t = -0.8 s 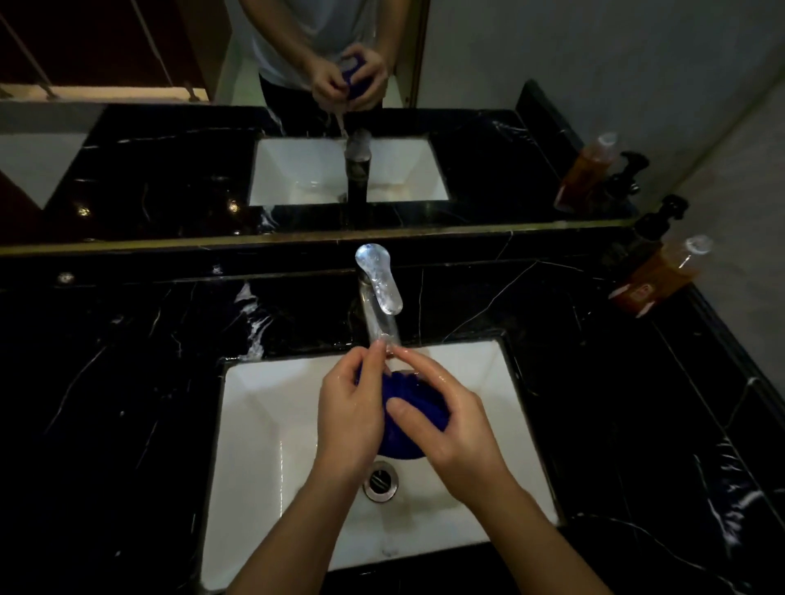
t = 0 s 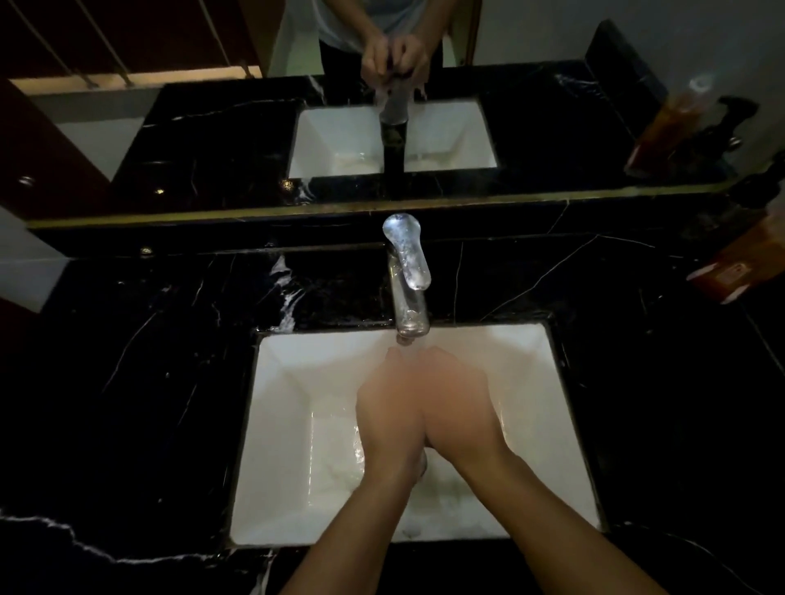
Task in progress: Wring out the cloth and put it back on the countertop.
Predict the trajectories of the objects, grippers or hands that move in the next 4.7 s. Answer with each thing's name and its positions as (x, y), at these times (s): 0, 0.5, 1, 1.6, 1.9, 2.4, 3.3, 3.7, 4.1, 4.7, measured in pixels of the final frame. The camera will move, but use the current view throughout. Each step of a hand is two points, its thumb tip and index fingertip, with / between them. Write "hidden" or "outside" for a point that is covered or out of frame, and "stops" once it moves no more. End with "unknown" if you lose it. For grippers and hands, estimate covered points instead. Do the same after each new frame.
blue cloth: (421, 413) (421, 421) (434, 413) (458, 453) (431, 436) (465, 423) (464, 472) (442, 471) (457, 456) (478, 484)
left hand: (393, 348)/(425, 383) (416, 382)/(430, 375) (431, 404)/(441, 417) (431, 387)/(448, 387) (437, 407)/(457, 397) (447, 383)/(473, 400) (446, 400)/(456, 391) (433, 381)/(432, 380) (429, 410)/(409, 366) (454, 379)/(458, 377)
right hand: (419, 350)/(415, 386) (430, 377)/(437, 396) (419, 411)/(425, 378) (447, 383)/(434, 423) (441, 405)/(454, 411) (446, 390)/(453, 383) (427, 434)/(448, 468) (425, 404)/(411, 442) (463, 422)/(482, 338) (486, 492)/(472, 428)

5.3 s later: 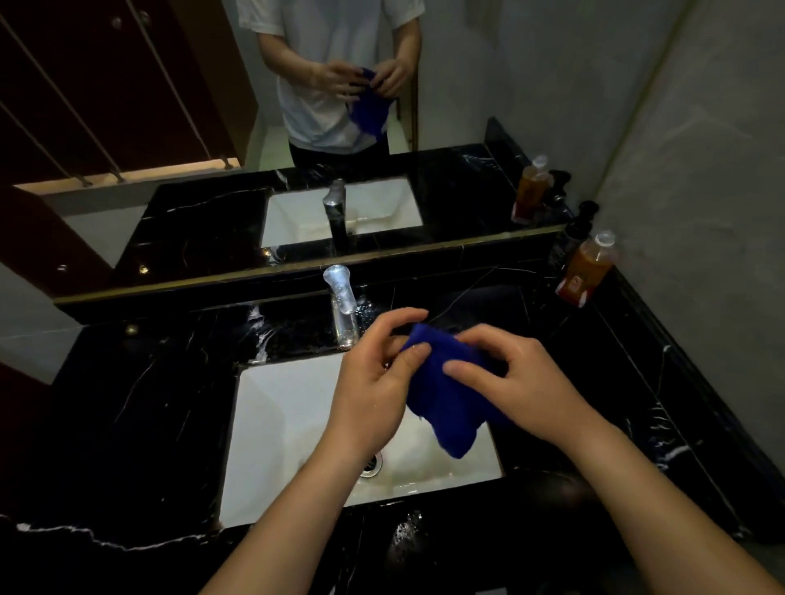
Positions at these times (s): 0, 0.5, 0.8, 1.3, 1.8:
blue cloth: (449, 386) (596, 400) (602, 496) (675, 545) (678, 486)
left hand: (419, 344)/(425, 316) (559, 345)/(568, 280) (575, 413)/(585, 381) (624, 498)/(655, 467) (658, 490)/(650, 451)
right hand: (446, 365)/(445, 356) (643, 362)/(619, 361) (628, 475)/(647, 452) (704, 525)/(726, 491) (689, 493)/(702, 456)

